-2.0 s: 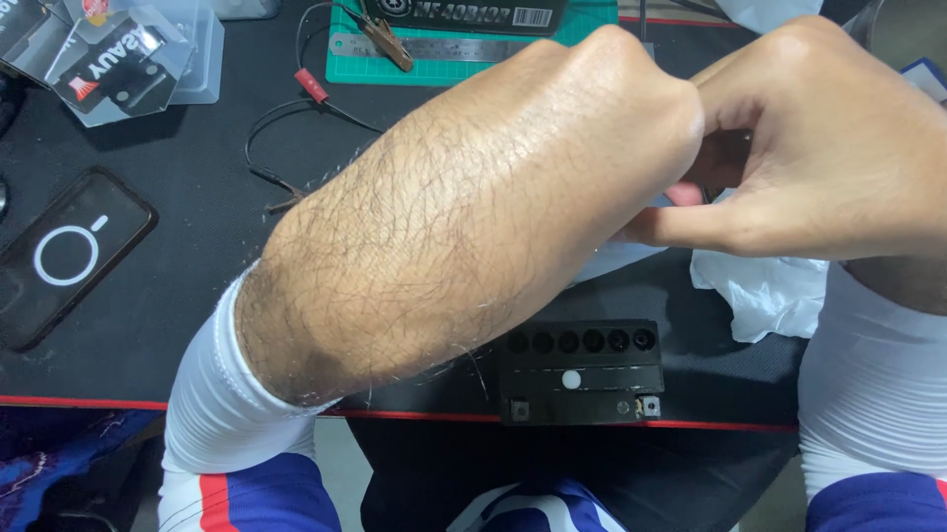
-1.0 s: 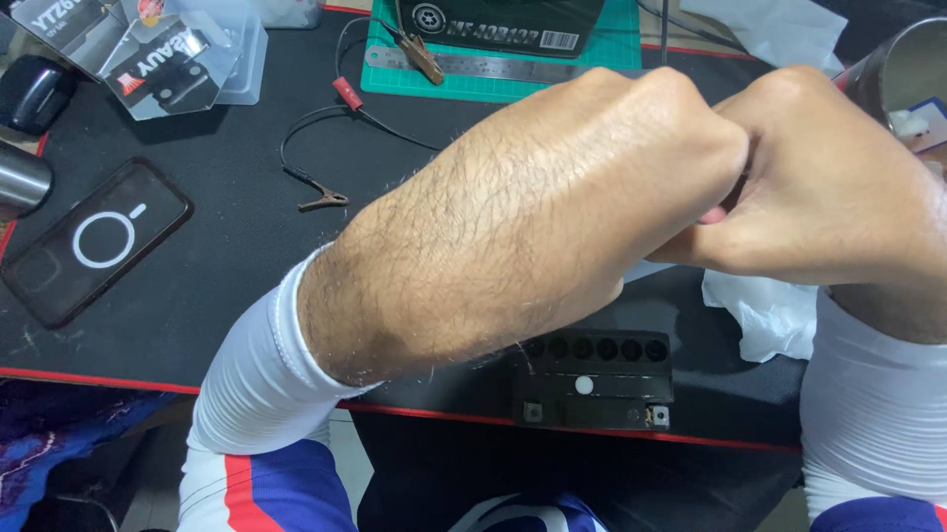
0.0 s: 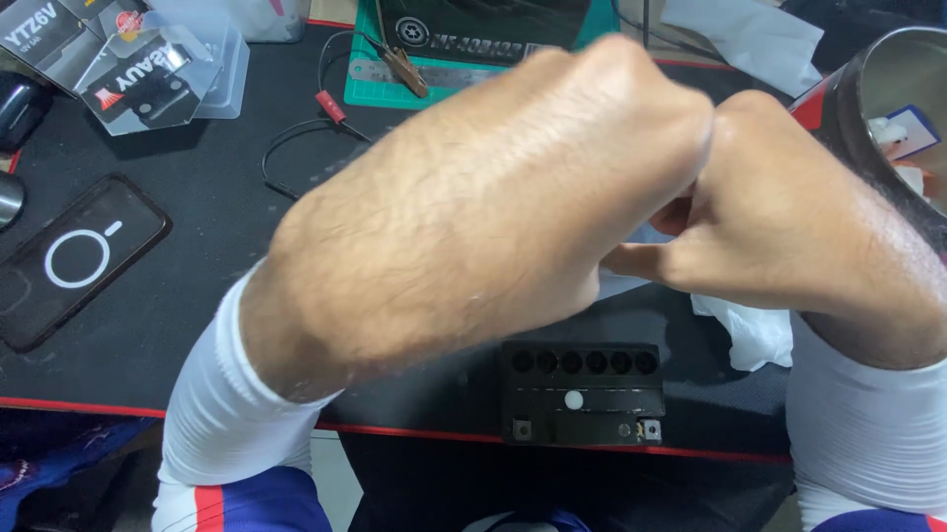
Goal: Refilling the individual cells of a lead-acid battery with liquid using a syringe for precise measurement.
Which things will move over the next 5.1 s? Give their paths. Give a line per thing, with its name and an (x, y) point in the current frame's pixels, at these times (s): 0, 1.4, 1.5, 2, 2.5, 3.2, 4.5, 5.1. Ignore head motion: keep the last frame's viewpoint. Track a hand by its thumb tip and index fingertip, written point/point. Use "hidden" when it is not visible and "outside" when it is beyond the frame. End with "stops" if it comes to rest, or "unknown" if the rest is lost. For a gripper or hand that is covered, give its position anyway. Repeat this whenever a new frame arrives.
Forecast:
left hand: (549, 207)/(618, 207) (603, 202)/(595, 188) (623, 259)/(599, 239) (565, 236)/(586, 240) (580, 223)/(577, 227) (552, 230)/(548, 230) (607, 232)/(562, 216) (582, 221)/(566, 210)
right hand: (614, 253)/(681, 238) (641, 241)/(691, 234) (593, 259)/(712, 233) (597, 263)/(709, 239) (635, 253)/(714, 234) (615, 256)/(716, 235) (635, 256)/(714, 229) (603, 199)/(642, 190)

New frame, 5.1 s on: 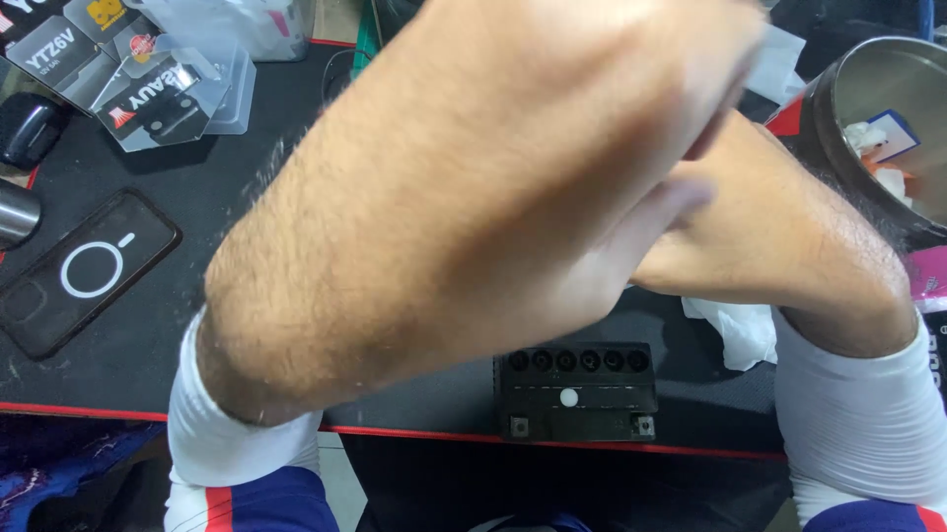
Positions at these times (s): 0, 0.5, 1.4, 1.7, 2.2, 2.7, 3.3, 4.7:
thin clear plastic syringe: hidden hidden hidden hidden hidden (708, 147) (752, 161) (779, 367)
left hand: (568, 220)/(553, 210) (553, 184)/(514, 205) (559, 234)/(535, 192) (582, 239)/(568, 156) (635, 127)/(594, 146) (522, 238)/(482, 193) (537, 484)/(504, 346) (540, 435)/(534, 348)
right hand: (591, 200)/(629, 191) (580, 253)/(621, 261) (595, 256)/(595, 250) (562, 268)/(601, 255) (590, 252)/(601, 257) (659, 192)/(673, 189) (716, 161)/(757, 170) (853, 446)/(866, 408)

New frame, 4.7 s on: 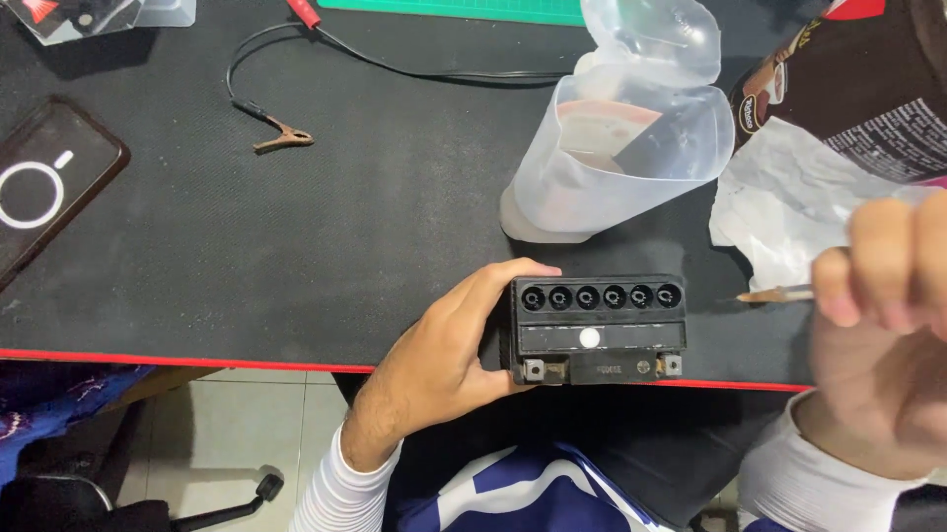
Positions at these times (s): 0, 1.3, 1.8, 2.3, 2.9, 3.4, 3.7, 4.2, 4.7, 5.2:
thin clear plastic syringe: (843, 291) (750, 278) (743, 278) (742, 280) (706, 277) (642, 270) (620, 266) (618, 266) (650, 269) (668, 274)
right hand: (937, 377)/(945, 335) (799, 272)/(844, 295) (784, 272)/(834, 287) (788, 283)/(828, 289) (757, 279)/(798, 282) (652, 276)/(712, 281) (650, 253)/(704, 278) (670, 220)/(706, 287) (704, 247)/(740, 288) (729, 261)/(757, 290)

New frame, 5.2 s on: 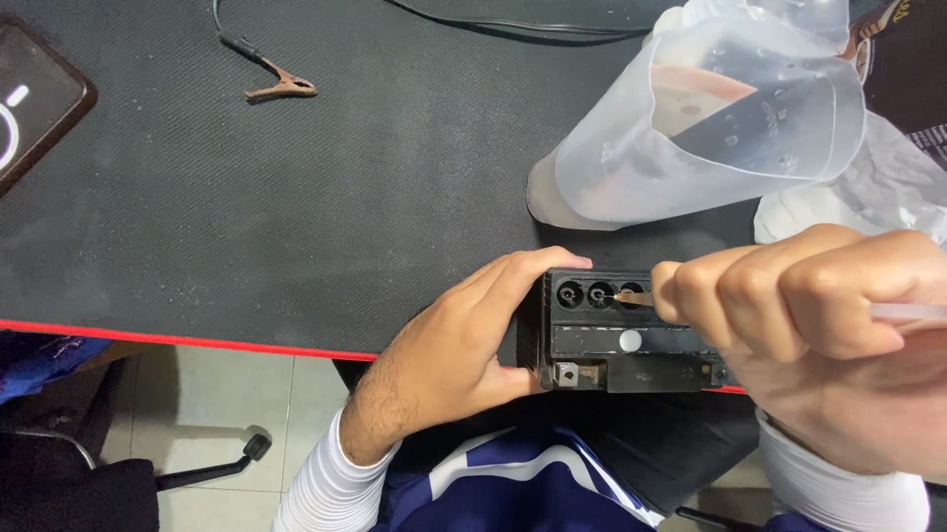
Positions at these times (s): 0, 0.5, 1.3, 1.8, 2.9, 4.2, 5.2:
thin clear plastic syringe: (777, 306) (759, 302) (891, 174) outside (777, 140) (794, 102) (772, 77)
left hand: (578, 372)/(579, 265) (574, 371)/(579, 266) (549, 358)/(509, 230) unknown
right hand: (915, 317)/(883, 331) (878, 297)/(858, 335) unknown

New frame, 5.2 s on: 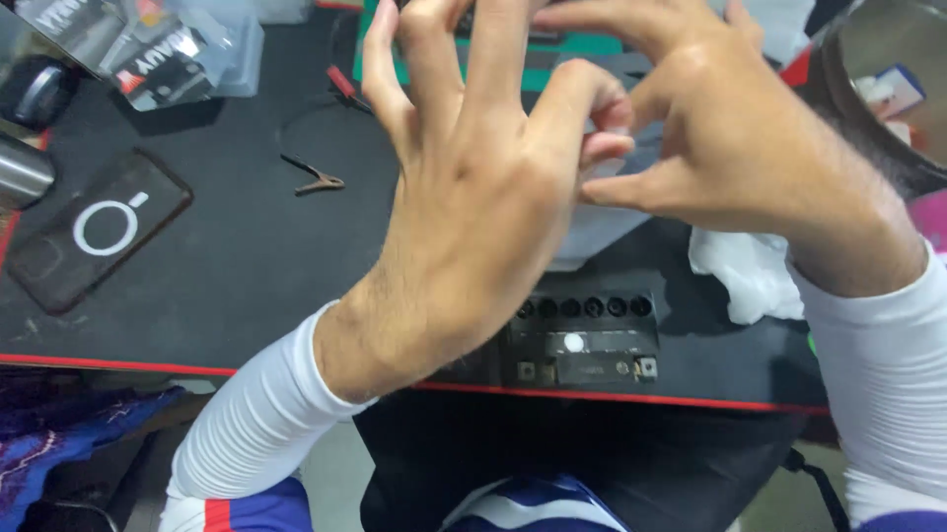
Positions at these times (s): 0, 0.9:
thin clear plastic syringe: (599, 155) (626, 158)
left hand: (609, 123)/(582, 124) (645, 116)/(620, 108)
right hand: (567, 193)/(606, 186) (584, 191)/(624, 177)

